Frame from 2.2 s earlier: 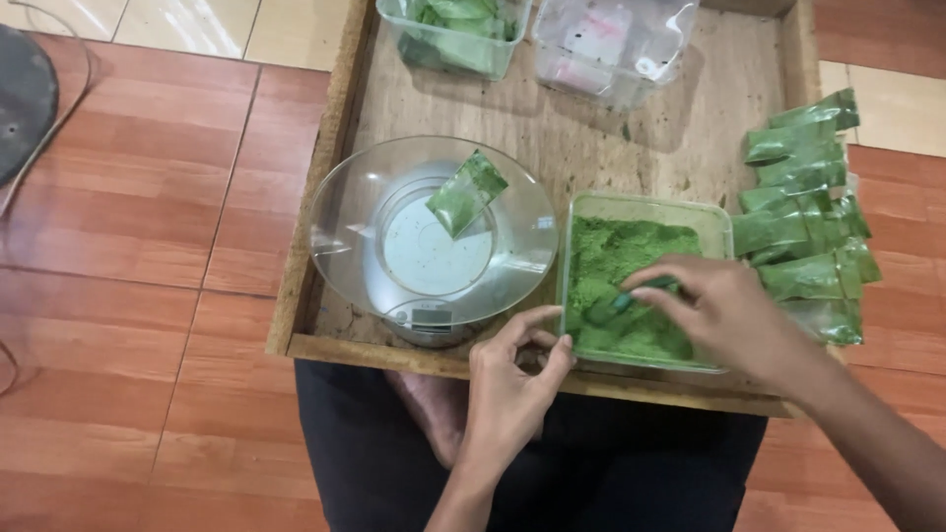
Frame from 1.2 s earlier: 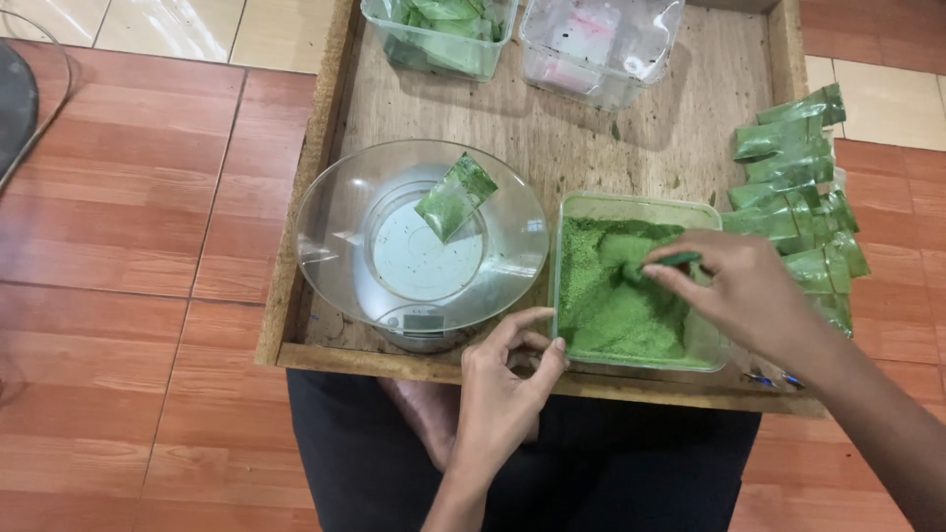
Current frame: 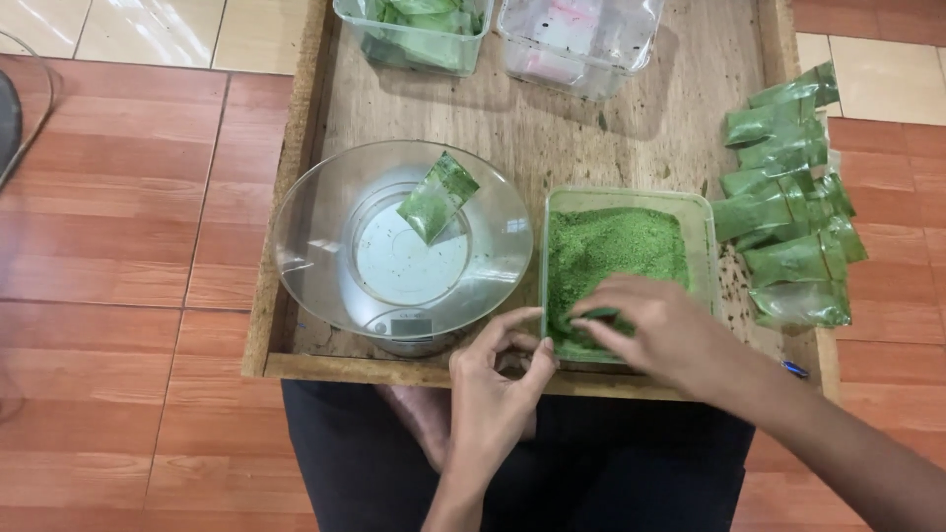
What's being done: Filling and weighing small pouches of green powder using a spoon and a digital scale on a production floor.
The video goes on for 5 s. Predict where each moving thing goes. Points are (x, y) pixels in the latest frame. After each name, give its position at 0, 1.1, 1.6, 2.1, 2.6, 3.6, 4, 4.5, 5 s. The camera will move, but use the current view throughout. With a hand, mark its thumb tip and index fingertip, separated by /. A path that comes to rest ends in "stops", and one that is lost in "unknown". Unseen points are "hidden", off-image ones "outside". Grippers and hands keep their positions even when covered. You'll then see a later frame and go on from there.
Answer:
small green spoon: (587, 316) (653, 253) (600, 307) (611, 295) (609, 303) (579, 312) (595, 301) (666, 250) (599, 312)
right hand: (581, 335)/(570, 313) (646, 267)/(643, 249) (597, 327)/(586, 304) (613, 313)/(607, 289) (609, 324)/(596, 303) (618, 331)/(588, 313) (611, 319)/(596, 299) (657, 269)/(647, 255) (614, 328)/(605, 315)

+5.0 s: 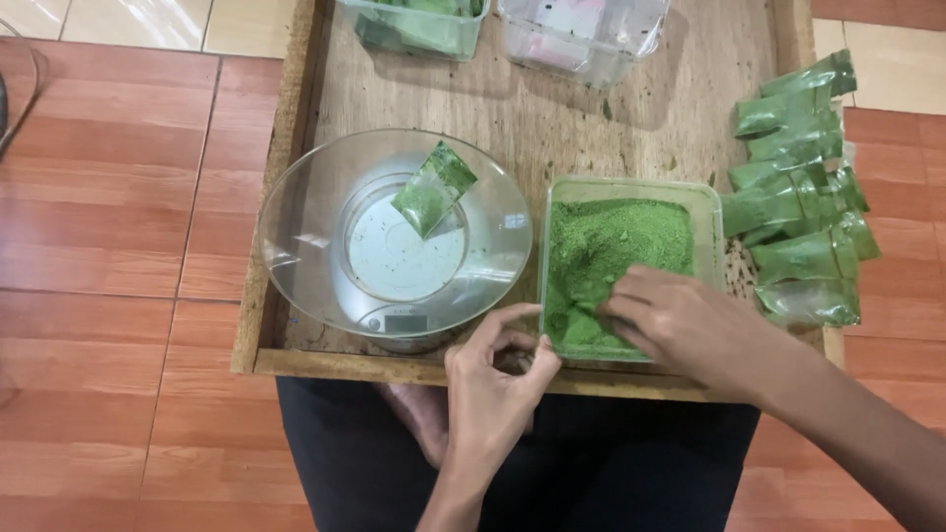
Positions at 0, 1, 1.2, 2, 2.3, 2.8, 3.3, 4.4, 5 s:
small green spoon: (600, 309) (626, 318) (617, 326) (680, 255) (657, 298) (649, 277) (656, 268) (627, 255) (600, 265)
right hand: (615, 326)/(606, 312) (636, 341)/(624, 319) (639, 341)/(623, 328) (679, 287)/(668, 261) (655, 311)/(638, 305) (633, 294)/(629, 288) (642, 284)/(637, 271) (635, 272)/(625, 275) (591, 287)/(582, 283)

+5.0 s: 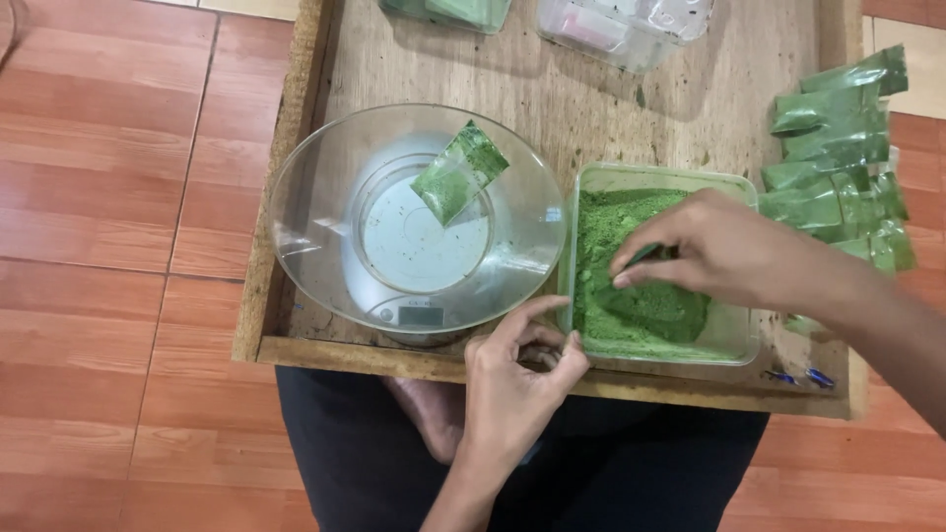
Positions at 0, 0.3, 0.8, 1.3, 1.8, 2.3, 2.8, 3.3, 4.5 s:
small green spoon: (636, 262) (700, 289) (652, 288) (674, 302) (682, 288) (640, 287) (638, 300) (683, 266) (596, 296)
right hand: (625, 285)/(613, 280) (693, 322)/(693, 331) (639, 307)/(639, 307) (668, 330)/(676, 337) (676, 309)/(679, 316) (632, 311)/(628, 305) (623, 321)/(619, 319) (658, 286)/(664, 279) (644, 312)/(599, 300)

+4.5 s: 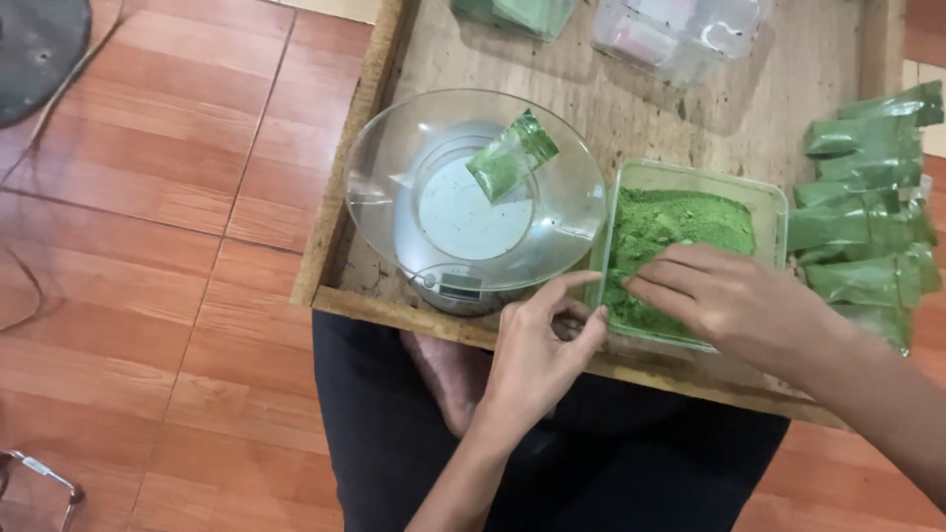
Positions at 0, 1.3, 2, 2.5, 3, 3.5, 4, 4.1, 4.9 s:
small green spoon: (627, 284) (645, 248) (638, 298) (677, 217) (643, 279) (684, 249) (690, 285) (743, 243) (716, 243)
right hand: (671, 303)/(629, 286) (672, 273)/(647, 264) (677, 299)/(632, 301) (691, 235)/(672, 225) (664, 290)/(643, 270) (693, 257)/(685, 244) (718, 297)/(697, 278) (762, 265)/(757, 250) (726, 244)/(712, 245)

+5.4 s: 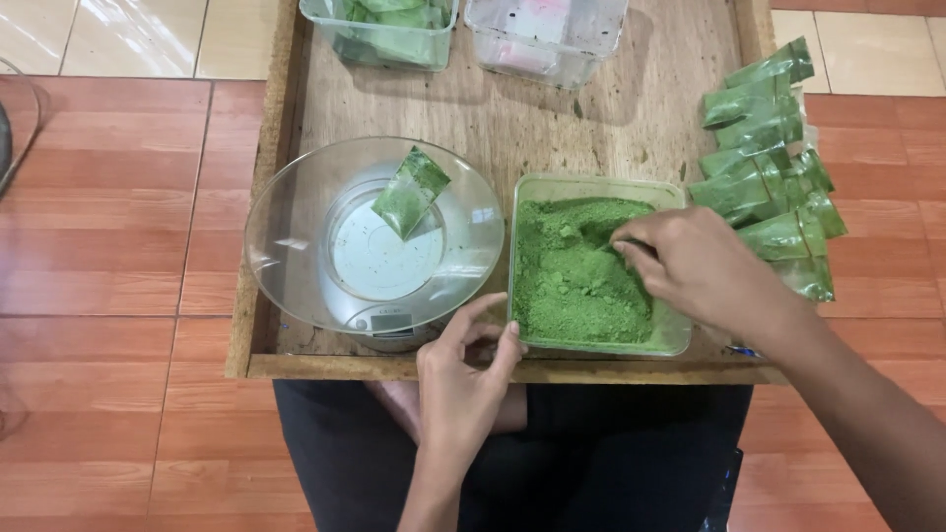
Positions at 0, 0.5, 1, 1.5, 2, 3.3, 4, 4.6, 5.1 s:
small green spoon: (612, 245) (600, 244) (582, 268) (655, 264) (658, 276) (626, 282) (640, 263) (642, 257) (629, 259)
right hand: (620, 246)/(613, 252) (609, 242)/(598, 240) (590, 274)/(582, 270) (665, 260)/(655, 277) (649, 283)/(642, 284) (644, 288)/(624, 274) (652, 270)/(643, 275) (627, 273)/(625, 289) (622, 264)/(619, 262)

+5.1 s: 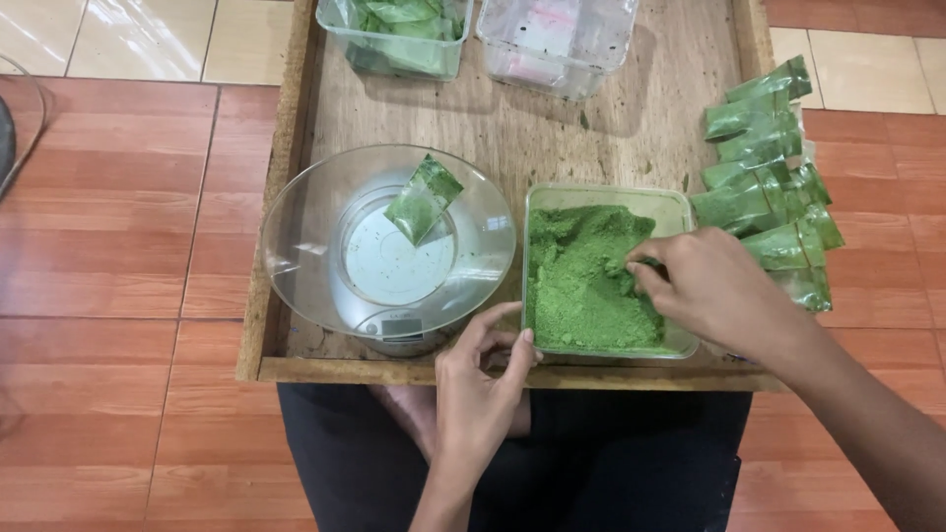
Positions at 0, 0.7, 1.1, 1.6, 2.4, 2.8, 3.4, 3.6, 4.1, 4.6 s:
small green spoon: (637, 266) (629, 266) (631, 266) (658, 274) (637, 268) (623, 239) (586, 268) (594, 248) (598, 243) (642, 210)
left hand: (530, 335)/(523, 304) (529, 336)/(521, 304) (529, 335)/(521, 304) (528, 335)/(522, 302) (529, 335)/(520, 302) (523, 370)/(510, 331) (438, 248)/(421, 212) (441, 221)/(413, 168) (460, 216)/(408, 169) (448, 212)/(409, 169)
right hand: (630, 271)/(626, 269) (621, 280)/(609, 276) (613, 281)/(606, 285) (667, 265)/(665, 283) (618, 281)/(614, 298) (634, 262)/(623, 242) (607, 284)/(599, 269) (615, 263)/(596, 252) (624, 245)/(609, 246) (658, 224)/(645, 213)

